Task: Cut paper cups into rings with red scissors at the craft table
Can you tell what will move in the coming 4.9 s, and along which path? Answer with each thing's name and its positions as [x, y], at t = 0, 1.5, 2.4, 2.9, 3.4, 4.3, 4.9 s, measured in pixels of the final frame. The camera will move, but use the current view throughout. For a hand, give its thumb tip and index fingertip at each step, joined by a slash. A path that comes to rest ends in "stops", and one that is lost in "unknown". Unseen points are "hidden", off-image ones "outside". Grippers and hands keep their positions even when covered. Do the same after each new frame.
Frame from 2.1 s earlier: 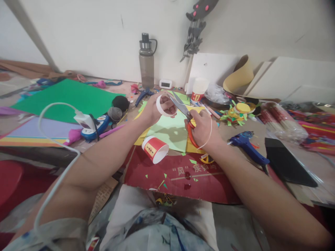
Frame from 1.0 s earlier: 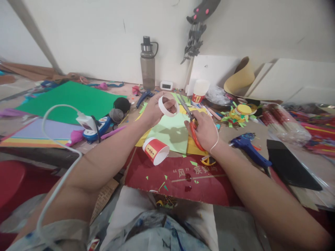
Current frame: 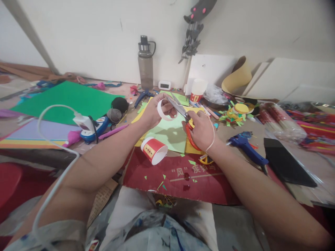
red-handled scissors: [187, 119] [187, 118] [197, 110] [201, 111] [202, 107] [200, 114] [199, 115]
white paper cup ring: [166, 109] [164, 106] [178, 117] [180, 118] [178, 116] [188, 110] [181, 112]
left hand: [180, 102]/[170, 103] [177, 101]/[170, 102] [180, 108]/[180, 109] [182, 109]/[184, 104] [182, 109]/[183, 103] [187, 114]/[182, 116] [182, 103]/[179, 108]
right hand: [183, 122]/[185, 119] [183, 122]/[185, 119] [182, 117]/[189, 109] [187, 113]/[193, 109] [187, 112]/[194, 106] [189, 110]/[192, 113] [184, 116]/[189, 112]

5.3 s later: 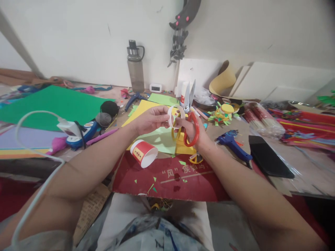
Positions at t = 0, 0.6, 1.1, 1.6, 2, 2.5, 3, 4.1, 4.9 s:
red-handled scissors: [187, 116] [183, 118] [183, 116] [179, 119] [177, 122] stops
white paper cup ring: [176, 117] [172, 122] [170, 121] [155, 105] [156, 105] [156, 106] [156, 105] [157, 103] [154, 102]
left hand: [171, 114]/[169, 117] [178, 114]/[175, 115] [177, 118]/[172, 116] [164, 99]/[157, 101] [164, 96]/[155, 100] [166, 100]/[157, 102] [166, 101]/[158, 102] [166, 101]/[159, 104] [163, 99]/[159, 103]
right hand: [173, 116]/[180, 115] [168, 121]/[176, 118] [168, 120]/[176, 116] [168, 121]/[175, 119] [168, 124]/[174, 126] [166, 125]/[175, 128] stops

